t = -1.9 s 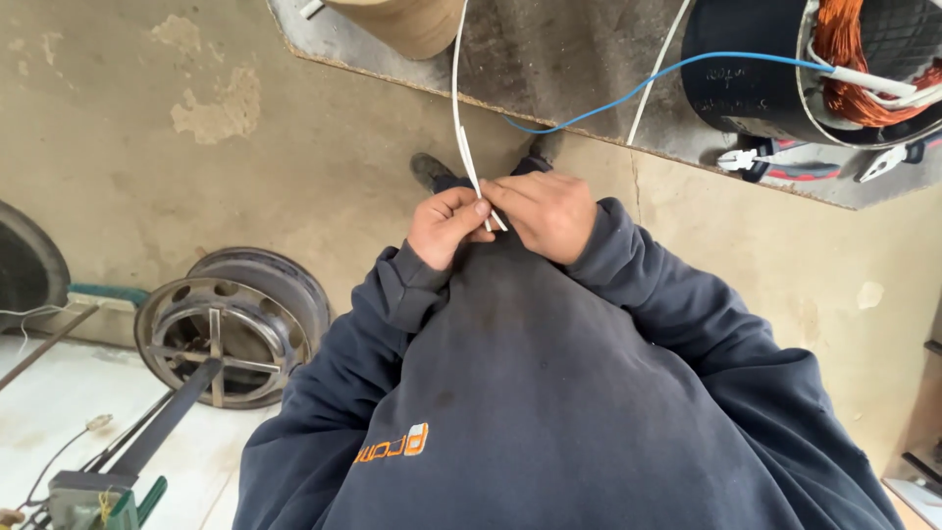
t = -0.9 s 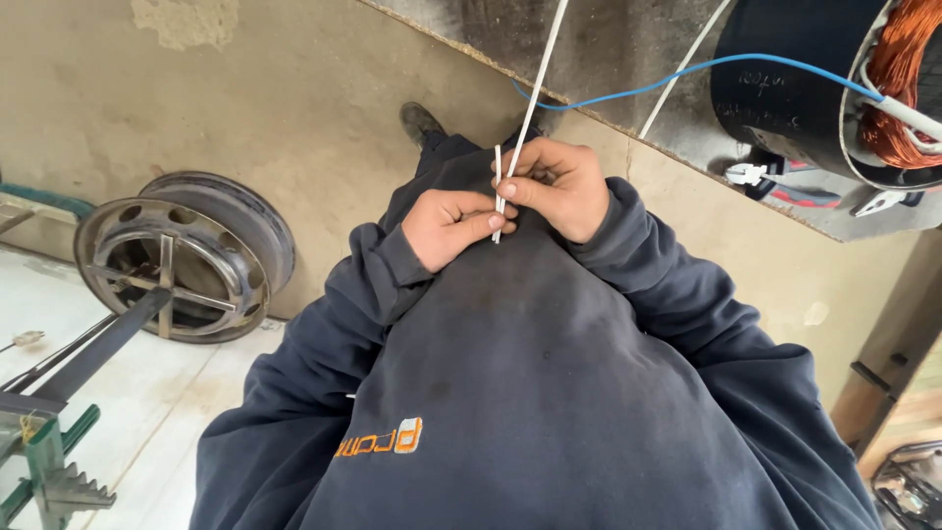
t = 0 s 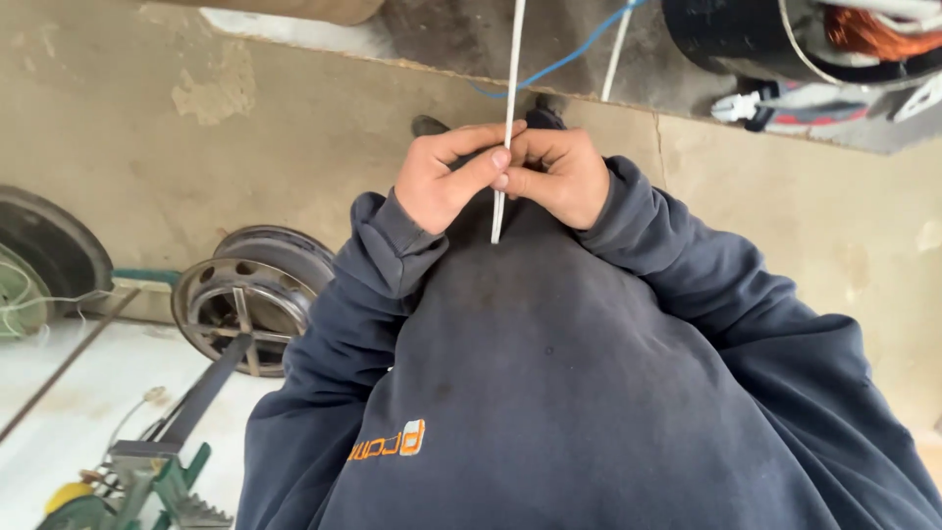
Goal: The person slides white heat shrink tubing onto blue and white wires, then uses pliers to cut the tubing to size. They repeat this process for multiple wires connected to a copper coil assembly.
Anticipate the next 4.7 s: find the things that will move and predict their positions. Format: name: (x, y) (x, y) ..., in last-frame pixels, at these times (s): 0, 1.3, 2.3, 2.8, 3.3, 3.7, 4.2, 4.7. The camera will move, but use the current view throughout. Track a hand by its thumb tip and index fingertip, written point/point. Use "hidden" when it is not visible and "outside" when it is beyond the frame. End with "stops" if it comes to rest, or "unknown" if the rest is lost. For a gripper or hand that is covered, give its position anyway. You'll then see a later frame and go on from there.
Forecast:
long white heat shrink tube: (511, 110) (504, 130) (478, 160) (463, 162) (452, 148) (440, 110) (382, 130) (466, 46)
short white heat shrink tube: (497, 199) (482, 191) (413, 261) (405, 260) (404, 233) (399, 190) (365, 155) (448, 66)
curved white tubing piece: hidden hidden hidden hidden hidden hidden (537, 92) (535, 45)
red and black side cutters: (780, 107) (765, 126) (521, 184) (508, 179) (501, 157) (481, 127) (480, 109) (579, 74)
left hand: (505, 159)/(519, 130) (506, 142)/(530, 153) (459, 203)/(474, 225) (446, 206)/(462, 223) (443, 181)/(458, 199) (434, 136)/(445, 159) (395, 105)/(416, 118) (473, 61)/(481, 59)
right hand: (502, 174)/(501, 176) (733, 152)/(782, 102) (528, 207)/(494, 161) (512, 200)/(469, 148) (510, 180)/(477, 145) (462, 160)/(455, 142) (466, 111)/(465, 126) (559, 106)/(523, 78)

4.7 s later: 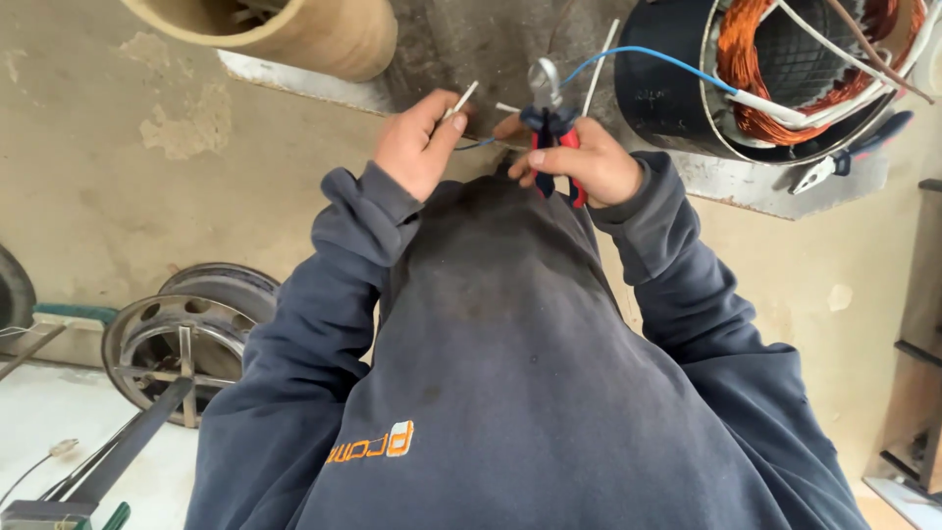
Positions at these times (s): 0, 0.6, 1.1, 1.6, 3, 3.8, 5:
long white heat shrink tube: (458, 106) (480, 61) outside hidden (482, 223) (423, 237) (425, 236)
short white heat shrink tube: (443, 121) (472, 77) (525, 34) stops
curved white tubing piece: (515, 110) (567, 46) (580, 47) stops
red and black side cutters: (552, 135) (595, 126) (598, 186) (603, 186) (708, 182) stops
blue wire: (611, 52) (611, 52) (611, 52) (611, 52) (602, 98) (575, 75) (567, 81)
left hand: (464, 119)/(470, 117) (500, 84)/(503, 50) (524, 13)/outside outside (500, 229)/(508, 221) (452, 244)/(451, 241) (441, 238)/(453, 225)
right hand: (535, 160)/(504, 136) (578, 148)/(557, 104) (578, 207)/(569, 155) (583, 212)/(569, 177) (526, 233)/(504, 206) (478, 199)/(470, 206) (477, 193)/(467, 193)

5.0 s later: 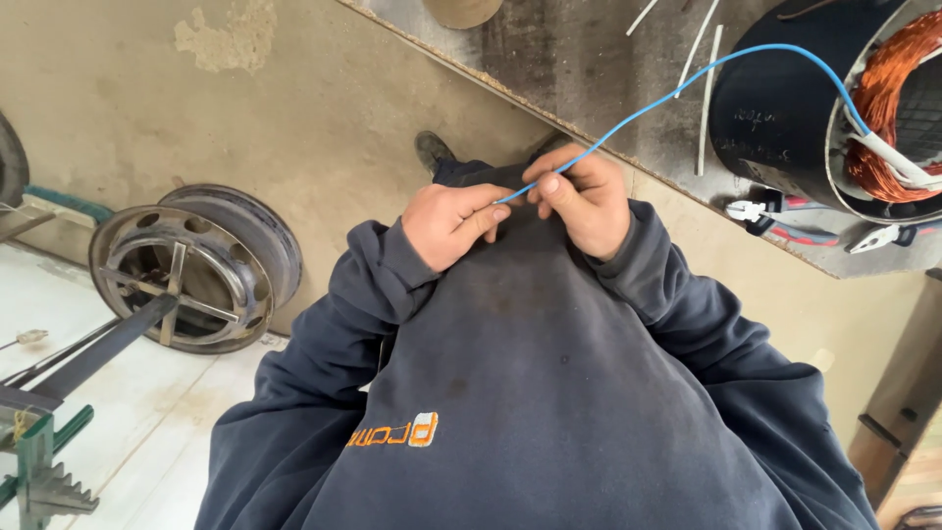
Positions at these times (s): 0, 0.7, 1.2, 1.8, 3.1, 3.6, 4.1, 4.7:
long white heat shrink tube: (486, 206) (555, 170) (582, 160) (592, 150) (645, 129) (737, 103) (756, 85) (812, 107)
blue wire: (695, 77) (719, 52) (731, 48) (750, 59) (531, 188) (551, 165) (560, 135) (689, 111)
left hand: (504, 213)/(516, 202) (565, 184)/(578, 93) (581, 168)/(573, 162) (594, 154)/(579, 152) (460, 223)/(476, 193) (422, 202)/(436, 184) (419, 171)/(432, 154) (515, 132)/(524, 74)
right hand: (553, 174)/(537, 172) (585, 160)/(568, 162) (608, 137)/(596, 145) (624, 121)/(607, 129) (667, 117)/(638, 116) (782, 107)/(756, 81) (722, 102)/(699, 83) (733, 246)/(717, 201)

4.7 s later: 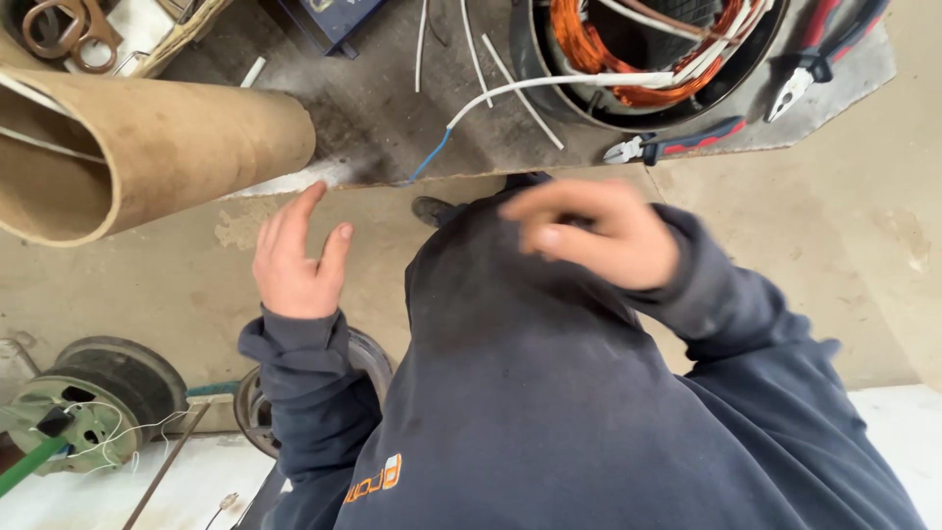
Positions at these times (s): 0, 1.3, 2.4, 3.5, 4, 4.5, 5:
long white heat shrink tube: (530, 82) (520, 73) (507, 113) (551, 77) (543, 63) (543, 59) (549, 72)
blue wire: (436, 149) (450, 85) (413, 134) hidden hidden hidden hidden
motor stator with copper coils: (648, 53) outside stops
left hand: (349, 227)/(325, 188) (512, 89)/(504, 55) (428, 138)/(430, 103) (517, 95)/(521, 64) (526, 74)/(520, 58) (536, 56)/(509, 60) (536, 68)/(518, 71)
right hand: (548, 225)/(520, 192) (588, 90)/(586, 51) (532, 101)/(505, 66) (631, 83)/(620, 47) (602, 67)/(598, 29) (590, 67)/(585, 40) (594, 81)/(591, 60)

